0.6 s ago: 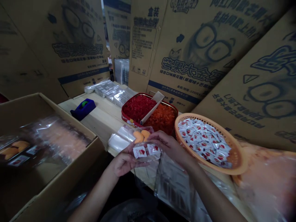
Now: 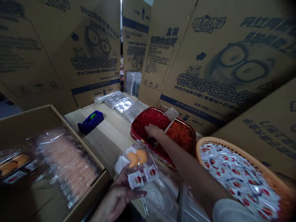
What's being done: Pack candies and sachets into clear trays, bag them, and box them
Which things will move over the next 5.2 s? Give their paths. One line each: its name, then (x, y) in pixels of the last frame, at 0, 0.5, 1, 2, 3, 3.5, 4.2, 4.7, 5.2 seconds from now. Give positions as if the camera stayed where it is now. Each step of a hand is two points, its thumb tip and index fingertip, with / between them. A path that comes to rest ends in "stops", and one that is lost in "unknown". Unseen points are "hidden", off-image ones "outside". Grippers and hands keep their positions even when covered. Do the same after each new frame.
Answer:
clear plastic tray with two orange candies: (146, 182) (144, 178) (144, 177) (139, 172) (140, 173) (140, 174) (141, 175) (138, 158) (135, 140)
pair of white strawberry sachets: (143, 176) (141, 174) (141, 172) (138, 168) (138, 168) (138, 168) (139, 168) (137, 154) (134, 137)
small red candies: hidden hidden hidden (146, 188) (144, 187) (143, 187) (142, 187) (143, 169) (139, 149)
left hand: (132, 194)/(134, 165) (132, 189)/(132, 158) (131, 186)/(133, 160) (130, 181)/(132, 160) (128, 181)/(131, 160) unknown
right hand: (150, 137)/(146, 129) (150, 128)/(148, 130) (147, 137)/(145, 137) (149, 194)/(140, 187) (188, 203)/(182, 198) unknown

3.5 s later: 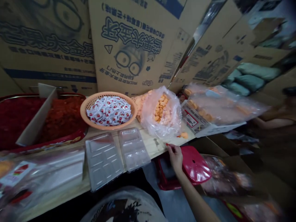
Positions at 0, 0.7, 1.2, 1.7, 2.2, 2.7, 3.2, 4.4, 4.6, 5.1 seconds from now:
clear plastic tray with two orange candies: (2, 194) (3, 194) outside outside outside outside outside outside (4, 185) (38, 177)
pair of white strawberry sachets: outside outside outside outside outside outside outside outside outside (33, 174)
small red candies: (18, 199) (15, 201) (1, 187) outside outside outside outside outside (0, 217) (32, 209)
right hand: (170, 145)/(169, 145) (130, 129)/(131, 126) (25, 121)/(25, 121) (4, 129)/(3, 130) outside (39, 120)/(35, 119) (26, 116)/(21, 117) (27, 172)/(1, 179) (27, 185)/(2, 194) (63, 171)/(55, 173)

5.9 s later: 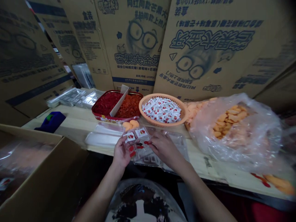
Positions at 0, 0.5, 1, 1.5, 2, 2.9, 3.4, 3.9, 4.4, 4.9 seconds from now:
clear plastic tray with two orange candies: (138, 139) (144, 142) (134, 141) (110, 144) (107, 142) (117, 140) (114, 142) (113, 142) (113, 143) (115, 144)
pair of white strawberry sachets: (136, 134) (142, 136) (132, 137) (108, 142) (106, 140) (115, 138) (113, 140) (112, 140) (112, 142) (114, 143)
small red candies: (132, 151) (137, 153) (127, 155) (105, 159) (102, 156) (111, 155) (109, 157) (108, 158) stops
clear plastic tray lid: (151, 151) (151, 151) (151, 151) (151, 151) (151, 151) (151, 151) (151, 151) (151, 151) (149, 147) (142, 145)
left hand: (128, 137)/(130, 132) (133, 141)/(138, 136) (124, 141)/(127, 135) (100, 145)/(102, 140) (98, 143)/(101, 140) (107, 142)/(112, 136) (104, 144)/(108, 139) (103, 145)/(106, 142) (103, 146)/(107, 143) (103, 145)/(107, 138)
right hand: (152, 144)/(150, 145) (252, 178)/(249, 176) (222, 144)/(224, 140) (107, 102)/(108, 102) unknown

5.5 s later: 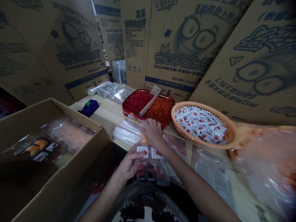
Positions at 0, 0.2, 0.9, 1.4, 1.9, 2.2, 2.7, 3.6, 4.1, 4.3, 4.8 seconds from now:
clear plastic tray with two orange candies: (151, 157) (152, 154) (185, 158) (192, 157) (209, 127) (195, 116) (195, 116) (188, 115) (182, 122) (174, 127) (170, 133)
pair of white strawberry sachets: (150, 152) (151, 150) (187, 154) (194, 153) (214, 124) (197, 115) (196, 116) (189, 117) (183, 122) (176, 126) (171, 129)
small red candies: (140, 171) (140, 167) (169, 165) (173, 160) (187, 120) (175, 111) (176, 111) hidden hidden (157, 135) (157, 144)
clear plastic tray lid: (151, 157) (152, 154) (184, 157) (190, 157) (209, 127) (196, 116) (196, 116) (189, 115) (182, 122) (175, 127) (170, 133)
clear plastic bag: (129, 128) (129, 128) (129, 128) (142, 133) (153, 145) (154, 157) (151, 160) (149, 158) (145, 153) (148, 158) (158, 174)
left hand: (144, 155)/(143, 140) (145, 152)/(144, 139) (150, 135)/(150, 134) (152, 128)/(152, 124) (162, 140)/(153, 141) (163, 148)/(153, 148) (161, 152)/(151, 150) (156, 143)/(146, 146) (153, 139)/(148, 141) (157, 142)/(153, 141) (155, 135)/(158, 137)
right hand: (142, 128)/(144, 124) (156, 134)/(155, 131) (198, 150)/(197, 147) (208, 149)/(204, 147) (231, 127)/(229, 125) (216, 118)/(211, 113) (213, 120)/(210, 117) (205, 122)/(204, 120) (198, 123)/(199, 121) (191, 124)/(189, 120) (184, 124)/(181, 123)

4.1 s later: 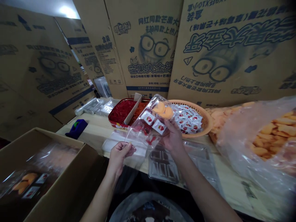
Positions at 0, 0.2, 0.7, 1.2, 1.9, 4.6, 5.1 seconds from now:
clear plastic tray with two orange candies: (153, 122) (147, 128) (146, 135) (146, 145) (147, 173) hidden hidden
pair of white strawberry sachets: (154, 122) (148, 128) (146, 131) (146, 140) (147, 169) hidden hidden
small red candies: hidden (134, 140) (134, 148) (134, 157) (135, 198) hidden hidden
clear plastic tray lid: (153, 122) (147, 128) (146, 135) (146, 145) (147, 173) hidden hidden
clear plastic bag: (129, 159) (131, 164) (141, 177) (146, 187) (149, 195) hidden hidden
left hand: (132, 144)/(130, 147) (135, 146)/(134, 146) (133, 140)/(137, 141) (134, 150)/(137, 145) (134, 148)/(141, 145) unknown
right hand: (165, 120)/(166, 118) (159, 122)/(158, 120) (154, 124)/(154, 123) (153, 126)/(155, 115) (148, 134)/(147, 134) (179, 132)/(180, 131) (195, 144)/(190, 142)

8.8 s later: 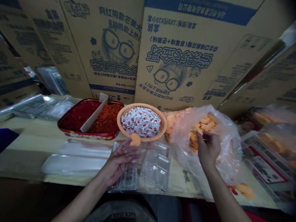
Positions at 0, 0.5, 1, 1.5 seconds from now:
clear plastic compartment tray: (127, 162) (120, 161) (112, 157) (96, 152)
orange mango-shaped candy: (135, 140) (117, 139) (109, 139) (95, 135)
orange mango-shaped candy: (200, 132) (127, 139) (118, 138) (105, 132)
left hand: (132, 158)/(131, 141) (113, 158)/(113, 140) (103, 157)/(106, 141) (90, 152)/(90, 137)
right hand: (198, 133)/(201, 131) (136, 146)/(127, 142) (123, 145)/(113, 146) (131, 122)/(133, 124)

